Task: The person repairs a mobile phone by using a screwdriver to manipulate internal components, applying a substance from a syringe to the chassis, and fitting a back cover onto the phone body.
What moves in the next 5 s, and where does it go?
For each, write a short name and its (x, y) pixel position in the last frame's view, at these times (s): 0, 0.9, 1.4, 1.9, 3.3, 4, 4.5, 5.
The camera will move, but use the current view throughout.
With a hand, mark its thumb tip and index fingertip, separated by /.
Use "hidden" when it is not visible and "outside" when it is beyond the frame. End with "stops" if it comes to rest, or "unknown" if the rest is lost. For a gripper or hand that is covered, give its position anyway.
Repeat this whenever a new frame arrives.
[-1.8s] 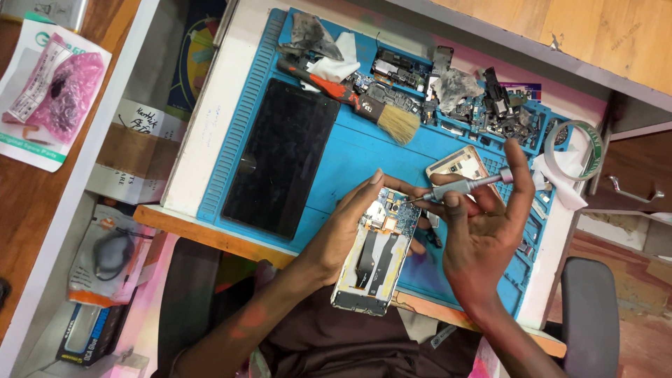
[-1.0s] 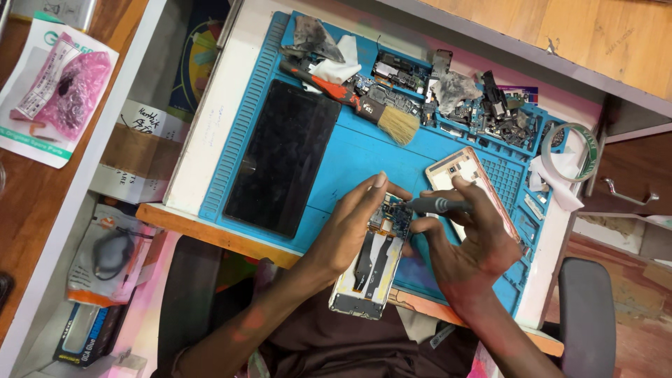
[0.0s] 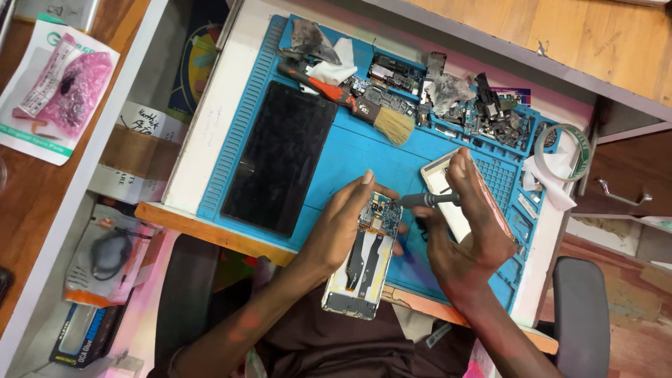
opened phone chassis with exposed circuit board: (364, 255) (338, 223) (343, 231) (353, 237) (373, 261) (372, 255) (365, 256) (362, 258)
gray precision screwdriver: (428, 200) (436, 197) (454, 225) (496, 220) (449, 216) (451, 212) (435, 230) (426, 228)
small black plastic strip: (422, 225) (417, 227) (415, 228) (455, 207) hidden hidden (398, 207) (393, 209)
left hand: (364, 174)/(395, 199) (313, 143)/(359, 164) (323, 150)/(371, 171) (335, 154)/(387, 181) (389, 198)/(418, 187) (402, 210)/(421, 200) (367, 180)/(413, 182) (367, 182)/(420, 187)
right hand: (442, 201)/(457, 161) (435, 200)/(430, 189) (429, 248)/(445, 238) (455, 233)/(459, 228) (435, 220)/(424, 220) (428, 222)/(422, 211) (436, 231)/(424, 207) (415, 232)/(415, 210)

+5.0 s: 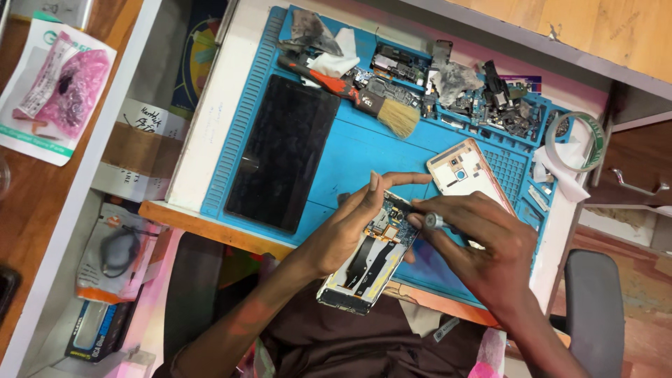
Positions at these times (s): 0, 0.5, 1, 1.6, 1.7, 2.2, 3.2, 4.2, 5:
opened phone chassis with exposed circuit board: (369, 253) (374, 251) (373, 253) (380, 251) (384, 251) (381, 251) (377, 254) (378, 262) (388, 258)
gray precision screwdriver: (435, 222) (503, 203) (457, 212) (470, 212) (473, 216) (481, 227) (471, 235) (460, 204) (455, 203)
small black plastic strip: (399, 203) (449, 198) (433, 203) (417, 208) (419, 214) (420, 212) (419, 216) (412, 202) hidden
left hand: (373, 175)/(428, 180) (373, 171)/(428, 185) (393, 184)/(431, 189) (394, 189)/(432, 183) (395, 196)/(431, 176) (404, 210)/(425, 164) (410, 209)/(435, 186) (380, 183)/(421, 201) (386, 193)/(368, 140)
right hand: (423, 226)/(422, 203) (464, 206)/(464, 193) (432, 215)/(425, 201) (439, 223)/(435, 213) (443, 227)/(438, 215) (443, 227)/(445, 206) (434, 225)/(442, 206) (435, 213)/(434, 217) (434, 209)/(429, 199)

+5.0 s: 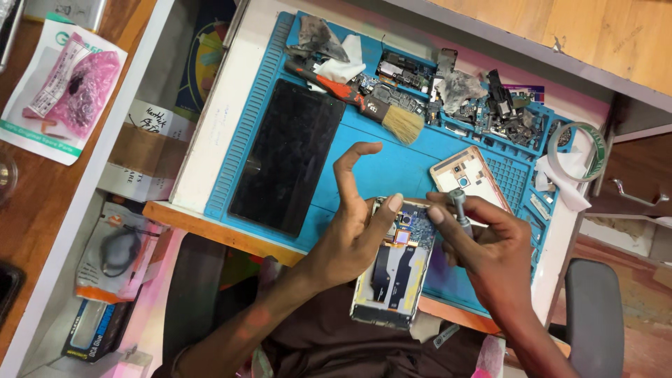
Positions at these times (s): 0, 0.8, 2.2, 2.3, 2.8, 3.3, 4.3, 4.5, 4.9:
opened phone chassis with exposed circuit board: (395, 264) (419, 259) (360, 218) (360, 217) (387, 251) (393, 261) (397, 275) (394, 272) (399, 262)
gray precision screwdriver: (460, 209) (509, 222) (448, 213) (444, 213) (480, 197) (471, 196) (480, 204) (487, 213) (497, 225)
left hand: (394, 199)/(376, 146) (403, 211)/(431, 198) (360, 161)/(367, 155) (362, 161)/(366, 157) (381, 183)/(410, 183) (394, 194)/(424, 202) (426, 223)/(428, 239) (412, 220)/(420, 238) (421, 244)/(423, 259)
right hand: (439, 215)/(434, 205) (474, 223)/(462, 225) (440, 223)/(449, 175) (435, 223)/(446, 176) (479, 199)/(505, 152) (466, 197)/(512, 151) (482, 196)/(517, 159) (487, 204)/(538, 172) (490, 219)/(547, 182)

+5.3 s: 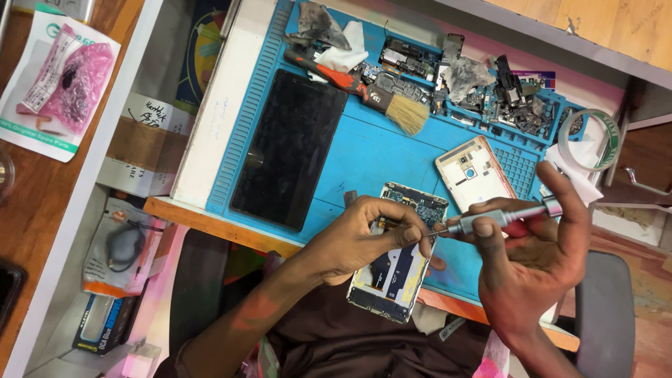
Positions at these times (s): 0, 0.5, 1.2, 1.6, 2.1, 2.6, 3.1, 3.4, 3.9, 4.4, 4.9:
gray precision screwdriver: (494, 219) (492, 222) (492, 209) (487, 209) (498, 193) (486, 194) (484, 197) (484, 206) (482, 208) (486, 196) (485, 200)
left hand: (420, 238)/(424, 252) (422, 235)/(428, 250) (421, 235)/(424, 253) (421, 235)/(421, 254) (425, 236)/(423, 158) (423, 235)/(426, 174) (425, 236)/(426, 171) (423, 236)/(424, 175) (426, 230)/(432, 197) stops
right hand: (483, 216)/(541, 175) (476, 222)/(539, 182) (486, 204)/(540, 155) (481, 204)/(529, 151) (498, 191)/(561, 147) (481, 196)/(542, 147) (481, 200)/(538, 157) (486, 209)/(535, 169) (487, 210)/(532, 174) (484, 199)/(538, 154) (489, 206)/(536, 161)

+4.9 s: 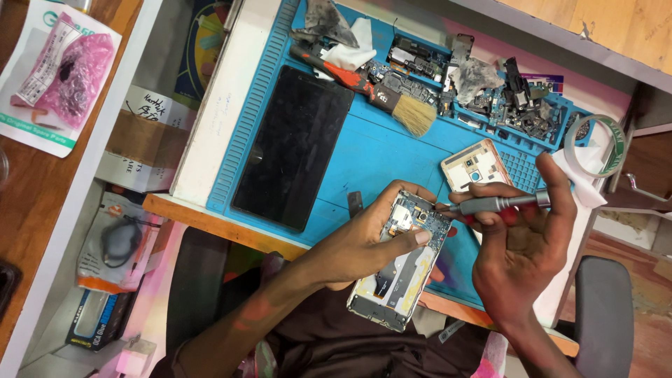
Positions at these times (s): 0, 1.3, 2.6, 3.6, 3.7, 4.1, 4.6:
opened phone chassis with exposed circuit board: (399, 261) (394, 263) (384, 258) stops
gray precision screwdriver: (490, 204) (487, 203) (454, 215) (444, 197) (442, 197) (444, 196) (489, 181)
left hand: (426, 234)/(432, 203) (411, 202)/(427, 200) (392, 182)/(426, 201) (393, 194)/(407, 199) (394, 192)/(409, 198) (396, 192)/(411, 198) (401, 190)/(416, 199)
right hand: (493, 210)/(544, 166) (484, 208)/(546, 165) (459, 218)/(485, 190) (445, 205)/(460, 165) (438, 210)/(456, 169) (436, 209)/(467, 164) (480, 187)/(512, 139)

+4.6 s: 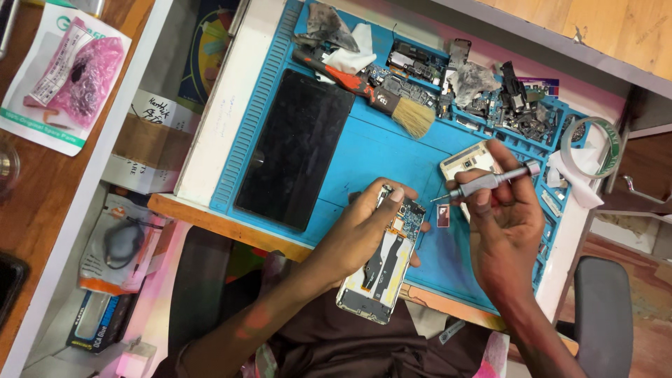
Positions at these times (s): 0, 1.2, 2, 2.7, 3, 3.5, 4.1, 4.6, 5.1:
gray precision screwdriver: (486, 183) (456, 207) (432, 229) (426, 222) (424, 225) (422, 227) (428, 222) (430, 225) (492, 189)
left hand: (400, 191)/(415, 200) (391, 213)/(421, 194) (387, 208)/(414, 200) (379, 211)/(405, 200) (386, 208)/(407, 199) (388, 207)/(410, 198) (382, 209)/(405, 195) (384, 211)/(408, 196) (386, 202)/(409, 194)
right hand: (477, 188)/(509, 141) (447, 211)/(498, 160) (426, 236)/(457, 210) (462, 210)/(459, 200) (422, 234)/(447, 214) (450, 216)/(449, 203) (446, 222)/(458, 193) (448, 226)/(459, 191) (494, 193)/(483, 181)

